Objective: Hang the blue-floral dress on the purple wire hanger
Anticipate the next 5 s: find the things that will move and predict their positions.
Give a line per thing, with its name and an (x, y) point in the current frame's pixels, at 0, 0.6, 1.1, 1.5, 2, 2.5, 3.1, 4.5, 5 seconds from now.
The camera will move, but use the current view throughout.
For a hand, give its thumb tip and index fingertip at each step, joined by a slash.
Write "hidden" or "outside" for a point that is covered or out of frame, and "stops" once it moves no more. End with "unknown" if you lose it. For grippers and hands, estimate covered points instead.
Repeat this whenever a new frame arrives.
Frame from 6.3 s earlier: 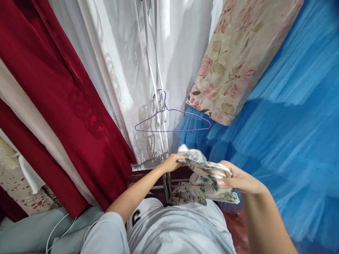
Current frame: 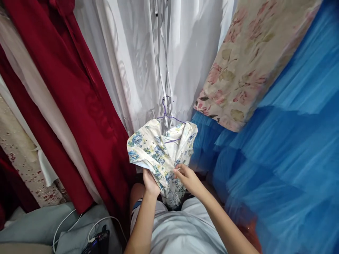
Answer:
white dress with blue floral print: (164, 157) (166, 157) (168, 154) (169, 159) (164, 154) (170, 165) (190, 187) (172, 160) (169, 161)
left hand: (151, 161)/(160, 157) (154, 172)/(145, 163) (175, 181)/(175, 183) (166, 144)/(166, 138) (133, 118)/(136, 124) (145, 154)/(149, 157) (184, 179)/(185, 183) (143, 123)/(143, 122) (149, 123)/(148, 123)
right hand: (174, 171)/(174, 172) (172, 173)/(175, 179) (167, 128)/(168, 134) (170, 130)/(172, 136) (169, 145)/(172, 149) (172, 170)/(175, 172) (197, 176)/(187, 176) unknown

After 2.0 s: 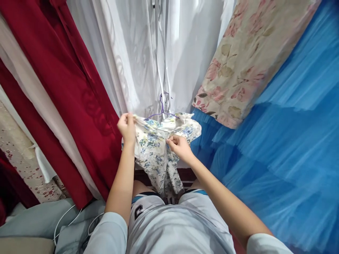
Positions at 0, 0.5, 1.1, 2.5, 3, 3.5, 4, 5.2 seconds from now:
white dress with blue floral print: (162, 150) (168, 160) (187, 181) (169, 156) (167, 157) (166, 157) (173, 149) (145, 172)
purple wire hanger: (162, 118) (162, 118) (162, 118) (163, 116) (164, 117) (164, 116) (159, 110) (142, 143)
left hand: (130, 114)/(133, 120) (143, 150)/(147, 154) (181, 174)/(182, 178) (141, 119)/(141, 118) (147, 119)/(145, 119) (148, 122)/(147, 123) (144, 120)/(144, 124) unknown
right hand: (167, 141)/(170, 145) (170, 166)/(172, 168) (193, 171)/(184, 171) unknown

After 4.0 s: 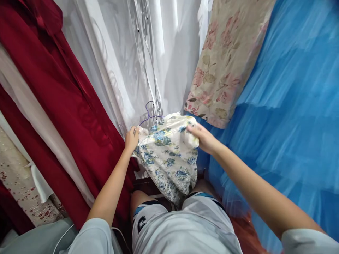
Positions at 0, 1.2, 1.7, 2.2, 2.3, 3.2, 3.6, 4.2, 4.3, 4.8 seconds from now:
white dress with blue floral print: (168, 154) (144, 179) (147, 185) (167, 151) (166, 151) (167, 155) (173, 152) (165, 153) (166, 155) (170, 157)
purple wire hanger: (151, 119) (138, 151) (157, 157) (165, 119) stops
right hand: (188, 128)/(183, 122) (175, 178)/(179, 144) (180, 173)/(183, 146) (185, 133)/(182, 117) (184, 133)/(181, 114) (171, 169)/(171, 174) (175, 182)/(180, 188) (171, 130)/(173, 136) (170, 126)/(171, 131) (173, 137)/(175, 143)

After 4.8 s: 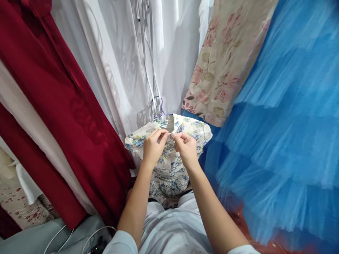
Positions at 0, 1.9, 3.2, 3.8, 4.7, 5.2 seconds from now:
white dress with blue floral print: (169, 155) (173, 162) (178, 163) (178, 168) (171, 171) (160, 165)
right hand: (173, 135)/(175, 141) (178, 140)/(184, 134) (184, 141)/(184, 140) (169, 157)/(167, 156) (193, 143)/(192, 139) (174, 134)/(173, 131)

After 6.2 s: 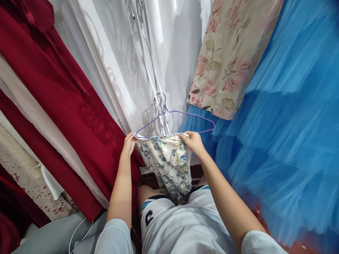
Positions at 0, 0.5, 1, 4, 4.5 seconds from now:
white dress with blue floral print: (168, 162) (163, 160) (164, 161) (168, 154) (163, 154)
purple wire hanger: (173, 122) (173, 122) (169, 125) (163, 121) (163, 121)
left hand: (136, 135)/(135, 135) (127, 138)/(127, 137) (137, 126)/(139, 123) unknown
right hand: (179, 136)/(181, 140) (177, 136)/(178, 140) (175, 139)/(177, 143) (197, 160)/(188, 163) (170, 154)/(179, 163)

